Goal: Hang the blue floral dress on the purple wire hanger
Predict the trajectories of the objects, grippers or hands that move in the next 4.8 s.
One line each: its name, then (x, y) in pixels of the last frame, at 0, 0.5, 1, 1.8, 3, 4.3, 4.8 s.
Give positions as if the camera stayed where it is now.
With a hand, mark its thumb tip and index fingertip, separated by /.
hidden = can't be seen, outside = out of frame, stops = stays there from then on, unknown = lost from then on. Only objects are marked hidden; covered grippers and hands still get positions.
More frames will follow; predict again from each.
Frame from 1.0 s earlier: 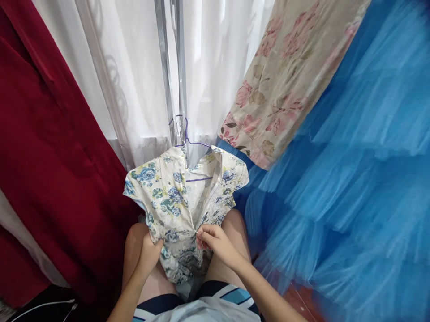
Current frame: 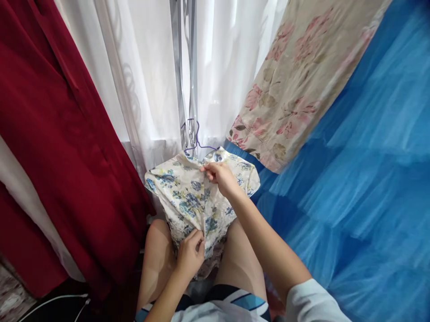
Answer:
blue floral dress: (200, 201) (200, 205) (199, 199) (229, 196) (214, 240) (205, 215) (206, 212)
purple wire hanger: (199, 150) (199, 150) (199, 150) (199, 150) (199, 150) (208, 154) (197, 152)
left hand: (202, 242)/(204, 249) (200, 167)/(202, 167) (173, 144)/(172, 152) (221, 197)/(219, 202) (174, 225)/(169, 228) (178, 162)/(177, 165) (161, 163)/(163, 164)
right hand: (206, 166)/(203, 172) (206, 168)/(204, 176) (207, 180)/(204, 186) (239, 206)/(238, 202) (242, 221)/(243, 230) (247, 181)/(248, 156) unknown

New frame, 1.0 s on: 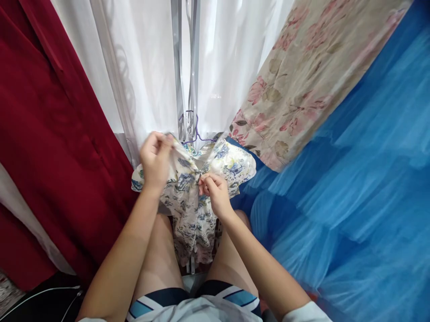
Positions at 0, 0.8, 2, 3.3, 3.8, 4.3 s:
blue floral dress: (195, 199) (227, 194) (210, 240) (200, 214) (202, 211) (195, 207)
purple wire hanger: (199, 143) (199, 143) (199, 143) (203, 151) (194, 148) (192, 147)
left hand: (169, 137)/(167, 146) (219, 195)/(216, 201) (168, 222)/(163, 225) (174, 157)/(173, 160) (156, 158)/(158, 158) (142, 178)/(142, 173)
right hand: (204, 177)/(201, 184) (236, 205)/(236, 201) (239, 222)/(240, 231) (246, 180)/(249, 154) unknown

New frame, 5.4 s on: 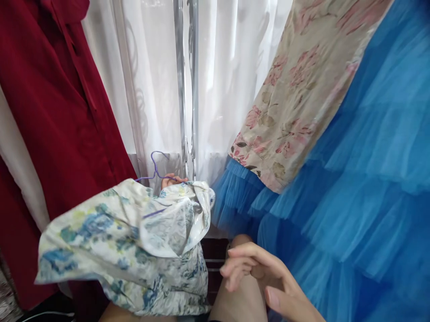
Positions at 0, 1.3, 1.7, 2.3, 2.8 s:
blue floral dress: hidden (181, 237) (173, 240) (176, 232) (184, 218)
right hand: (272, 296)/(230, 255) (212, 250)/(205, 257) (190, 244)/(193, 251) (192, 251)/(198, 259) (178, 261)/(185, 269)

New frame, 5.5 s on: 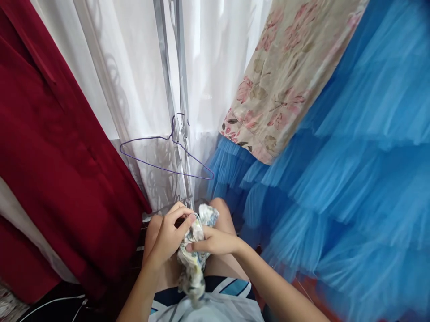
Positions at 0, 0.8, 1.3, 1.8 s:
blue floral dress: (195, 246) (190, 203) (184, 190) (192, 201)
left hand: (195, 216)/(196, 220) (161, 206)/(164, 209) (128, 155)/(133, 154) (151, 153)/(150, 158)
right hand: (191, 254)/(186, 249) (199, 152)/(199, 151) (202, 152)/(201, 150) unknown

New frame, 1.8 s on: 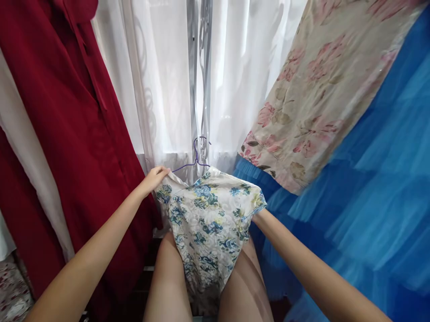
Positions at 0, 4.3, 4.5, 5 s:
blue floral dress: (207, 224) (203, 232) (205, 233) (213, 223)
left hand: (171, 170)/(169, 174) (172, 251)/(170, 240) (160, 242)/(156, 237) (207, 272)/(209, 279)

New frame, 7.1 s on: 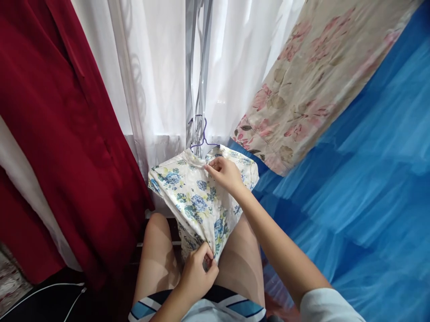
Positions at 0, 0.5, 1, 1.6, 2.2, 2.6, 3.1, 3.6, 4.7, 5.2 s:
blue floral dress: (203, 201) (201, 200) (200, 201) (209, 205) (207, 201) (202, 200) (202, 205) (203, 202) (225, 183) (224, 196)
left hand: (210, 261)/(210, 262) (213, 267)/(213, 268) (211, 264)/(212, 265) (203, 177)/(209, 166) (209, 160)/(210, 166) (193, 140)/(193, 147) (198, 150)/(198, 154) (195, 149)/(194, 154) (176, 185)/(178, 187) (221, 192)/(223, 194)
right hand: (206, 163)/(212, 168) (204, 169)/(206, 166) (203, 173)/(206, 168) (213, 172)/(213, 170) (212, 166)/(218, 163) (201, 175)/(198, 175) (198, 157)/(203, 168) (200, 164)/(206, 171) (229, 192)/(234, 200) (225, 226)/(214, 212)

